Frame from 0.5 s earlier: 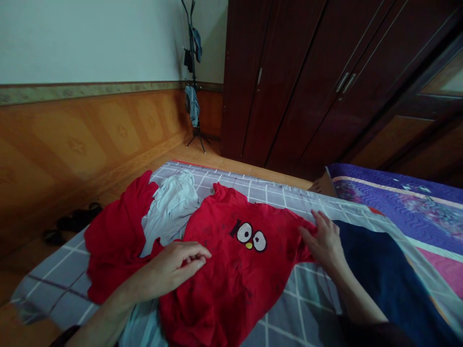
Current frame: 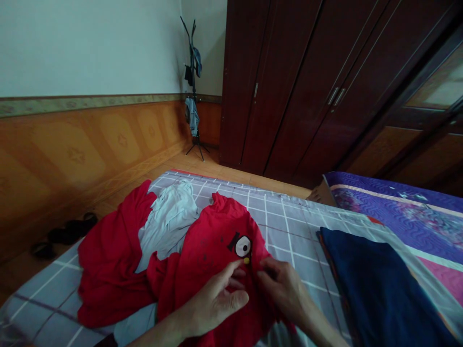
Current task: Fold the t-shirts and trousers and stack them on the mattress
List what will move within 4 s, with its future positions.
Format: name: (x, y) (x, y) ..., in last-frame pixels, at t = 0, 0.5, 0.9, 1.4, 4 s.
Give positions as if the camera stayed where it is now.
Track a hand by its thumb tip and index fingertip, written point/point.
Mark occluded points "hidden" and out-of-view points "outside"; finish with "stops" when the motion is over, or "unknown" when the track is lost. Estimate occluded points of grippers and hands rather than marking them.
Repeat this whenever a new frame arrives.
red t-shirt with cartoon eyes: (221, 260) (219, 252) (219, 256) (225, 258) (261, 231)
left hand: (247, 296)/(246, 264) (228, 272)/(231, 263) (212, 267)/(218, 256) (206, 266)/(213, 233) (179, 134)/(170, 144)
right hand: (260, 272)/(257, 280) (253, 258)/(233, 236) (239, 249)/(230, 237) unknown

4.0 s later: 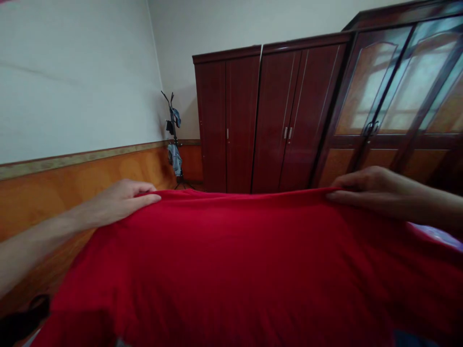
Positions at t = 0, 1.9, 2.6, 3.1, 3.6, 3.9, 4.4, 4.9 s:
red t-shirt with cartoon eyes: (239, 265) (238, 318) (238, 307) (238, 300) (240, 284) (240, 287) (241, 283) (239, 280)
left hand: (159, 191)/(151, 199) outside unknown

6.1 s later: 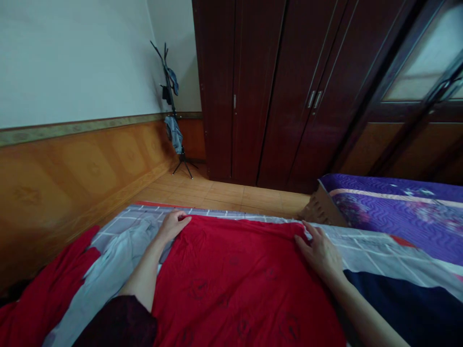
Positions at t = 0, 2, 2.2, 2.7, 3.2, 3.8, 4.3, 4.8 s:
red t-shirt with cartoon eyes: (239, 299) (234, 302) (234, 303) (234, 303) (235, 310) (235, 306) (236, 302) (241, 316)
left hand: (190, 216)/(186, 222) (185, 219)/(183, 218) (187, 216)/(185, 213) (184, 219)/(190, 218) (186, 218)/(190, 217) (188, 213)/(189, 212) (188, 213)/(188, 210) (186, 212)/(185, 210)
right hand: (297, 234)/(301, 224) (302, 233)/(301, 226) (271, 251)/(269, 235) (303, 236)/(296, 230) (299, 229)/(301, 231) (286, 228)/(285, 225) (272, 244)/(281, 226) (269, 304)/(274, 271)

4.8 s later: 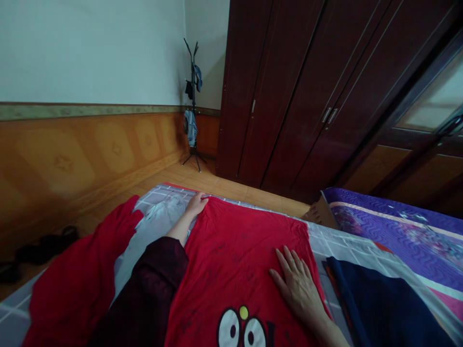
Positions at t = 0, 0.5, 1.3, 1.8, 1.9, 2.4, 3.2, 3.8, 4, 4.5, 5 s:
red t-shirt with cartoon eyes: (246, 280) (243, 286) (243, 286) (245, 273) (245, 273) (243, 267) (247, 277) stops
left hand: (208, 197)/(207, 195) (190, 253)/(186, 248) (218, 248)/(221, 237) (210, 198)/(206, 195) (208, 197)/(205, 195) (205, 190)/(204, 189) (213, 199)/(214, 193) (224, 207)/(222, 206) stops
right hand: (271, 270)/(277, 250) (274, 272)/(277, 253) (275, 272)/(277, 254) (275, 272)/(277, 255) (275, 272)/(276, 254) (277, 279)/(275, 257) (275, 275)/(276, 256) (286, 259)/(291, 248) (304, 228)/(309, 228) (303, 221)/(310, 220) (300, 221)/(305, 217)

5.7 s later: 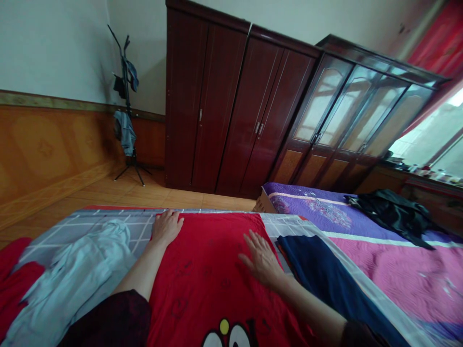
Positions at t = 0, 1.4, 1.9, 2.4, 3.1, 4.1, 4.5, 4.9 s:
red t-shirt with cartoon eyes: (221, 289) (221, 289) (221, 289) (221, 289) (220, 309) (218, 304) (219, 310) (219, 309)
left hand: (181, 217)/(179, 215) (173, 260)/(164, 240) outside/(215, 315) outside outside outside outside outside
right hand: (242, 256)/(245, 236) (259, 308)/(257, 275) (253, 329)/(247, 288) outside/(281, 329) unknown

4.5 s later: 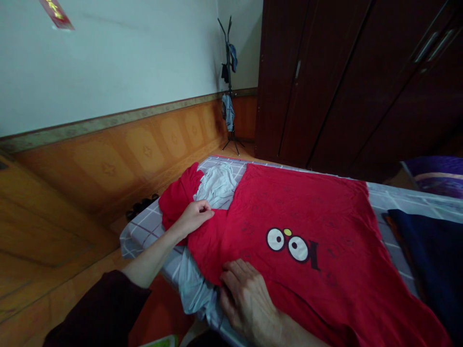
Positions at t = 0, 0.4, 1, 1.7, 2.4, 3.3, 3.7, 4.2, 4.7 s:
red t-shirt with cartoon eyes: (288, 231) (289, 231) (289, 233) (290, 233) (292, 233) (295, 236) stops
left hand: (213, 212)/(209, 215) (220, 216)/(220, 210) (213, 220)/(214, 208) (212, 219)/(210, 221) (219, 218)/(216, 208) (242, 220)/(243, 220) (246, 216)/(243, 218) (254, 222)/(250, 224) (245, 220)/(245, 221)
right hand: (227, 292)/(220, 289) (228, 292)/(219, 289) (226, 291)/(218, 288) (224, 291)/(219, 289) (222, 300)/(216, 289) (221, 296)/(219, 280) (219, 295)/(226, 300) (217, 305)/(219, 298) (223, 290)/(223, 293)

